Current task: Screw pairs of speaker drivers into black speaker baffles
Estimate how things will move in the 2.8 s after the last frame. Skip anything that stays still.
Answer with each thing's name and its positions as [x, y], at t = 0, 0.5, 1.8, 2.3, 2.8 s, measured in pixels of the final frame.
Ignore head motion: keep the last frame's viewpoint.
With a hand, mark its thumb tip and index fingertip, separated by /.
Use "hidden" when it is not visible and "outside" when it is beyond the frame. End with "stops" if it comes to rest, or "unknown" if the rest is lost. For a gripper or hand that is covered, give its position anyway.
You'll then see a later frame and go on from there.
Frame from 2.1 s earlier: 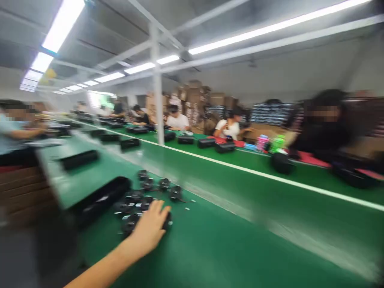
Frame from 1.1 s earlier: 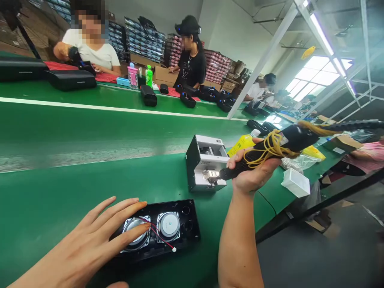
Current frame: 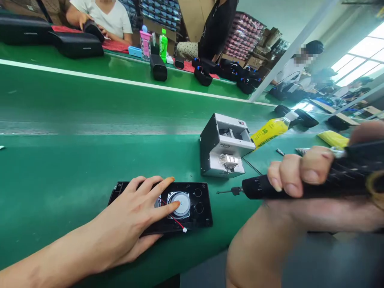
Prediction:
black electric screwdriver with yellow cord: [318, 176] hidden hidden [230, 200] [301, 154]
black speaker baffle: [161, 208] [155, 201] [158, 201] [157, 202] [155, 203]
left hand: [159, 226]/[178, 205] [154, 222]/[170, 199] [159, 223]/[170, 197] [158, 223]/[171, 198] [137, 217]/[166, 197]

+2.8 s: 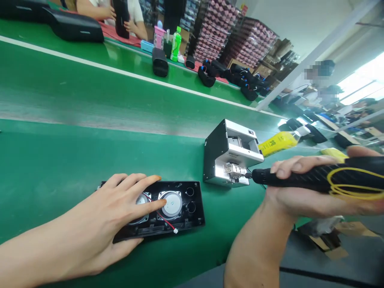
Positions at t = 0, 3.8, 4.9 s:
black electric screwdriver with yellow cord: [318, 176] [337, 199] [330, 167]
left hand: [133, 222]/[166, 203] [125, 226]/[144, 205] [132, 220]/[149, 205]
right hand: outside/[344, 144] outside/[347, 177] outside/[327, 143]

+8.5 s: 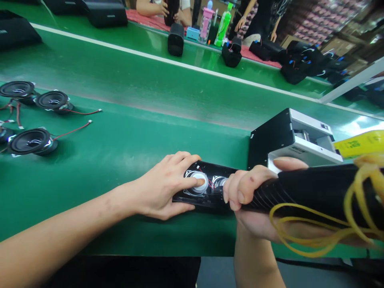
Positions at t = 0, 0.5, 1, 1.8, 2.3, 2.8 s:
black electric screwdriver with yellow cord: [306, 192] [326, 214] hidden outside outside [301, 214]
black speaker baffle: [207, 187] [207, 187] [216, 189] [214, 190] [215, 190] [219, 189]
left hand: [192, 205]/[203, 185] [191, 206]/[203, 185] [192, 198]/[206, 185] [186, 199]/[202, 185] [187, 200]/[204, 185] [193, 212]/[204, 187]
right hand: [349, 236]/[284, 164] [292, 249]/[268, 185] unknown

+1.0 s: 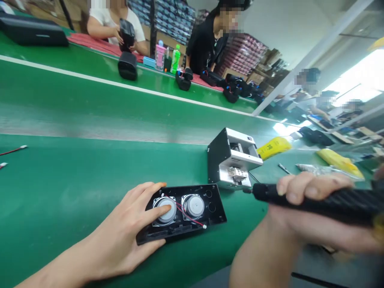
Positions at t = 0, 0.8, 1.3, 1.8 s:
black electric screwdriver with yellow cord: [324, 202] [321, 162] [317, 198] [213, 231]
left hand: [155, 229]/[168, 210] [149, 232]/[165, 211] [149, 234]/[166, 211] [157, 246]/[165, 214]
right hand: outside/[315, 187] [375, 173]/[297, 146] outside/[332, 181] [235, 240]/[237, 259]

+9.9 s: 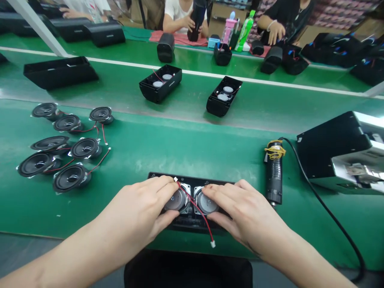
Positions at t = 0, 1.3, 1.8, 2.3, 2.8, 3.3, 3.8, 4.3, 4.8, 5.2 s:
black electric screwdriver with yellow cord: [274, 172] [274, 172] [272, 175] outside hidden outside outside outside outside outside
black speaker baffle: [192, 204] [191, 200] [185, 200] [201, 195] [250, 192] [249, 190] [254, 191] [256, 192] [277, 192] [277, 192]
round speaker driver with red wire: [206, 201] [207, 197] [206, 199] [223, 193] [275, 196] [275, 194] [277, 194] [278, 195] [307, 197] [307, 197]
left hand: [170, 208]/[178, 191] [166, 206]/[174, 182] [193, 243]/[213, 202] [196, 204]/[227, 190] [247, 201]/[277, 192] [246, 199]/[278, 191] [260, 211]/[282, 193] [258, 209]/[282, 193] [294, 184]/[287, 186] [287, 185]/[278, 190]
right hand: [207, 208]/[204, 194] [210, 207]/[205, 192] [269, 168]/[279, 164] outside unknown

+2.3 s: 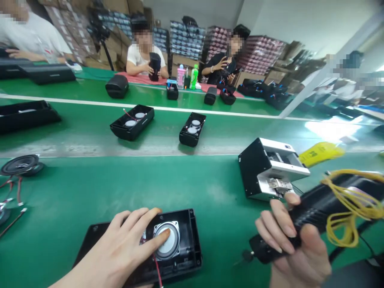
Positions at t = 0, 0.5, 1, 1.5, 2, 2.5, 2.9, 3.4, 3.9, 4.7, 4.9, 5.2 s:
black electric screwdriver with yellow cord: [312, 214] outside outside outside [311, 176] [331, 187] [345, 190] [345, 206] [345, 206] [302, 183] stops
black speaker baffle: [141, 250] [202, 226] [200, 225] [204, 224] [205, 225] [215, 225] [215, 225] [215, 225] [215, 225] [207, 224] stops
round speaker driver with red wire: [166, 239] [222, 225] [221, 223] [222, 223] [223, 224] [236, 226] [236, 226] [236, 226] [236, 226] [224, 222] stops
left hand: [137, 263]/[170, 235] [199, 238]/[223, 220] [199, 235]/[224, 219] [212, 247]/[227, 221] [209, 245]/[227, 220] [230, 211]/[228, 212] [229, 211]/[225, 216] [242, 213]/[234, 217] [242, 216]/[234, 219] [226, 270]/[225, 220] [216, 252]/[226, 221] [216, 248]/[227, 221]
right hand: [319, 221]/[283, 200] outside outside/[358, 151] outside [334, 179]/[285, 160] outside/[327, 162] outside/[334, 164] outside/[376, 178] outside/[377, 181] [337, 186]/[292, 164] [336, 186]/[289, 165] [335, 185]/[284, 164]

